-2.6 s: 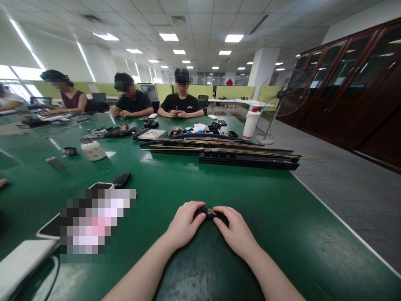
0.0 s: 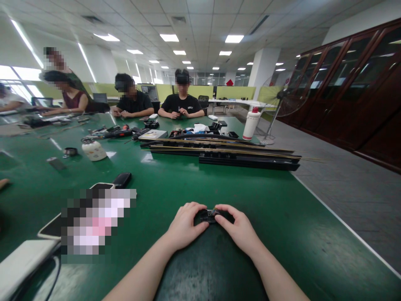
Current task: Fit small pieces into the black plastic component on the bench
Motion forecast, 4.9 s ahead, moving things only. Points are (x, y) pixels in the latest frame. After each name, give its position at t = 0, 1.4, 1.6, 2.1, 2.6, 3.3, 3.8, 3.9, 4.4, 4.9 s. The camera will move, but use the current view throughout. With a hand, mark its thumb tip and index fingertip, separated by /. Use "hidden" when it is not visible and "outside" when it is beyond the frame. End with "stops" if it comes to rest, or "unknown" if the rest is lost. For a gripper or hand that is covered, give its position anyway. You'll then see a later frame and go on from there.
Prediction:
small metal clip piece: (212, 212) (235, 198) (237, 197) (229, 198) (211, 215) (210, 211) stops
left hand: (206, 224)/(208, 210) (205, 221)/(207, 207) (204, 221)/(207, 205) (202, 221)/(207, 206) (202, 221)/(207, 208) (200, 216)/(205, 203) stops
right hand: (217, 216)/(215, 208) (237, 198)/(236, 197) (239, 197)/(239, 197) (231, 202)/(230, 197) (213, 223)/(208, 216) (217, 218)/(213, 206) (217, 217)/(212, 207) stops

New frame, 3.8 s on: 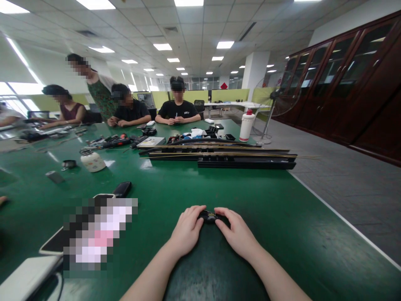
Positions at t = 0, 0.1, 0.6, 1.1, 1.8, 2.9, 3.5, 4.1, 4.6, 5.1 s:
small metal clip piece: (211, 215) (211, 215) (212, 215) (212, 215) (213, 218) (222, 209) (231, 201) (235, 198) stops
left hand: (201, 218)/(207, 208) (201, 218)/(206, 208) (202, 218)/(206, 208) (203, 218)/(207, 209) (207, 227)/(208, 211) stops
right hand: (218, 220)/(213, 211) (218, 220)/(213, 211) (219, 218)/(213, 212) (219, 217)/(213, 212) (216, 226)/(212, 218) (221, 214)/(220, 207) (233, 202)/(232, 198) (237, 200)/(235, 197) stops

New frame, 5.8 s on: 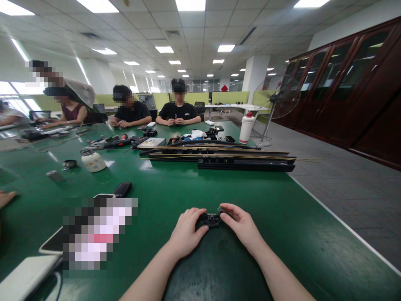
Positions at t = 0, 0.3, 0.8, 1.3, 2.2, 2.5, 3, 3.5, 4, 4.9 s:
small metal clip piece: (221, 209) (214, 216) (212, 221) (212, 218) stops
right hand: (221, 214)/(220, 206) (216, 222)/(213, 214) (215, 229)/(210, 217) (218, 226)/(213, 210) stops

